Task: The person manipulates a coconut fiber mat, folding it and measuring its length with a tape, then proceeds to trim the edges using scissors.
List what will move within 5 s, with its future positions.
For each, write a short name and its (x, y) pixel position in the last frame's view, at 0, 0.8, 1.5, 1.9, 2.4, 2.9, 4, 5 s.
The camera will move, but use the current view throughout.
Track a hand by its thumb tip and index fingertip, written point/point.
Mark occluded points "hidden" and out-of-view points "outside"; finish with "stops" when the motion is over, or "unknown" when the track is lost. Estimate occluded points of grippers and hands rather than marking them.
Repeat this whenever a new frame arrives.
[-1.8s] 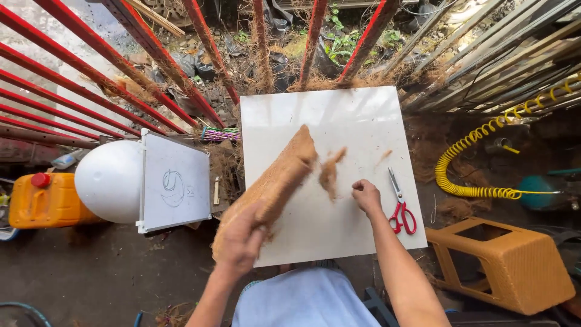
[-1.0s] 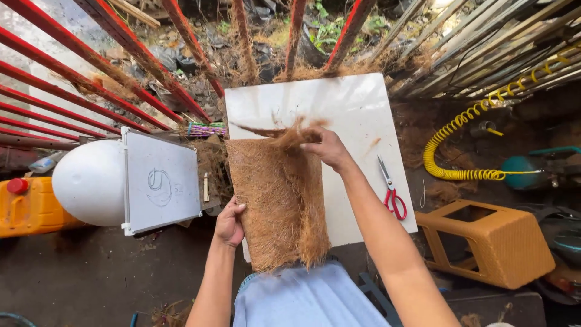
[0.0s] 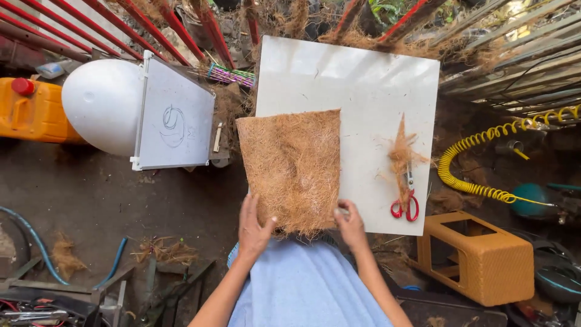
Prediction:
folded brown coconut fiber mat: (290, 171) (291, 178) (308, 165) (303, 163) (296, 164) (285, 165) (296, 192) (290, 189)
left hand: (275, 218)/(258, 195) (272, 204)/(243, 179) (279, 181)/(263, 167) (294, 140)/(289, 114) (305, 176)/(299, 164) (314, 202)/(292, 212) (260, 168)/(247, 151) (270, 157)/(271, 148)
right hand: (335, 210)/(341, 201) (315, 224)/(325, 211) (360, 205)/(356, 188) (294, 228)/(303, 211) (347, 232)/(348, 225) (400, 212)/(406, 201) (328, 179)/(328, 164) (273, 145)/(271, 148)

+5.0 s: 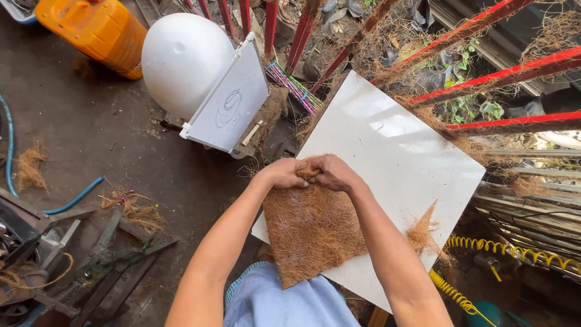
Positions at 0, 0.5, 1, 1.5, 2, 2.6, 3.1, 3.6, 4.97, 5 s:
folded brown coconut fiber mat: (310, 225) (312, 221) (312, 220) (319, 209) (321, 192) (323, 193) stops
left hand: (306, 186)/(309, 177) (305, 188)/(306, 178) (303, 186)/(310, 180) (294, 183)/(295, 171) (285, 197)/(283, 185) (280, 187)/(275, 177) (286, 206)/(276, 186) (285, 184)/(278, 178) (296, 159)/(289, 144) (300, 157)/(296, 139)
right hand: (315, 177)/(311, 178) (368, 215)/(371, 203) (354, 269)/(350, 269) (367, 249)/(374, 244) (361, 241)/(376, 231) (362, 239)/(373, 232) (368, 234)/(377, 229) (366, 233)/(375, 229) (369, 246)/(373, 246) (367, 249)/(367, 251)

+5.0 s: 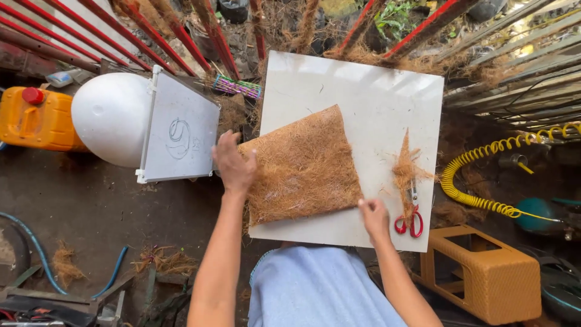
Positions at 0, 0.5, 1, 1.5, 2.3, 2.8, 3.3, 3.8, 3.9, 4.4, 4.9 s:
folded brown coconut fiber mat: (300, 169) (301, 170) (301, 167) (320, 168) stops
black and yellow tape measure: hidden hidden hidden outside outside outside outside (376, 281) (367, 271) (403, 246) (403, 237)
left hand: (252, 148)/(240, 134) (264, 178)/(258, 169) (319, 213)/(307, 209) (388, 273)/(384, 265) unknown
right hand: (360, 202)/(363, 204) (338, 181)/(345, 176) (353, 195)/(368, 175) (404, 271)/(403, 264) outside outside outside/(446, 309) (362, 284)/(350, 247) (354, 277)/(344, 240) (398, 252)/(384, 231) (396, 241)/(381, 223)

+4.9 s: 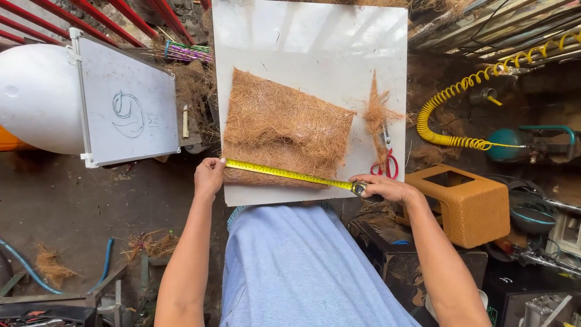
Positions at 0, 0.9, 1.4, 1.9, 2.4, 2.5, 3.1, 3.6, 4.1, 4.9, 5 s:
red-handled scissors: (387, 153) (387, 153) (387, 153) (387, 153) (387, 153) (387, 153) (387, 153) (384, 148) (375, 186) (338, 126) (337, 127)
black and yellow tape measure: (362, 189) (346, 199) (351, 229) (451, 299) (464, 299) (452, 300) (460, 296) stops
left hand: (224, 161)/(223, 164) (214, 162)/(213, 161) (250, 176)/(233, 155) (349, 220)/(351, 192) (324, 250)/(338, 228) (335, 249)/(346, 228) (331, 153)/(330, 130) (329, 151)/(324, 130) (327, 154)/(324, 130) (325, 122)/(325, 101) (326, 122)/(324, 102)
right hand: (362, 194)/(349, 178) (343, 211)/(327, 184) (341, 239)/(323, 209) (440, 286)/(433, 283) (446, 300)/(448, 300) (438, 298)/(444, 300) (390, 191)/(396, 180) (377, 164)/(389, 151) (366, 200)/(375, 187) (330, 143)/(338, 135) (331, 143)/(339, 136)

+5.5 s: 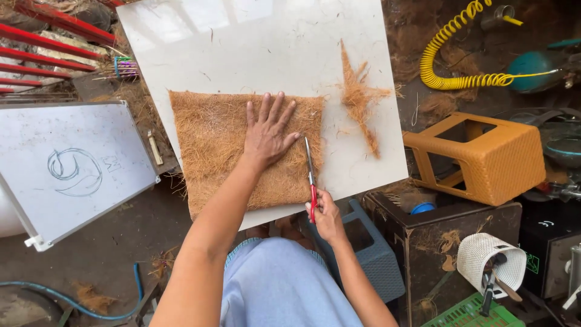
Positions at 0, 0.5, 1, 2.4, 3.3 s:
red-handled scissors: (311, 183) (311, 181) (321, 250) (316, 229) (316, 222)
left hand: (297, 132)/(292, 104) (303, 203)/(298, 159) (300, 204)/(296, 159) (295, 198)/(282, 197) (299, 200)/(297, 202)
right hand: (307, 206)/(313, 193) (308, 203)/(313, 191) (321, 268)/(319, 254) (311, 247)/(313, 235) (308, 242)/(313, 230)

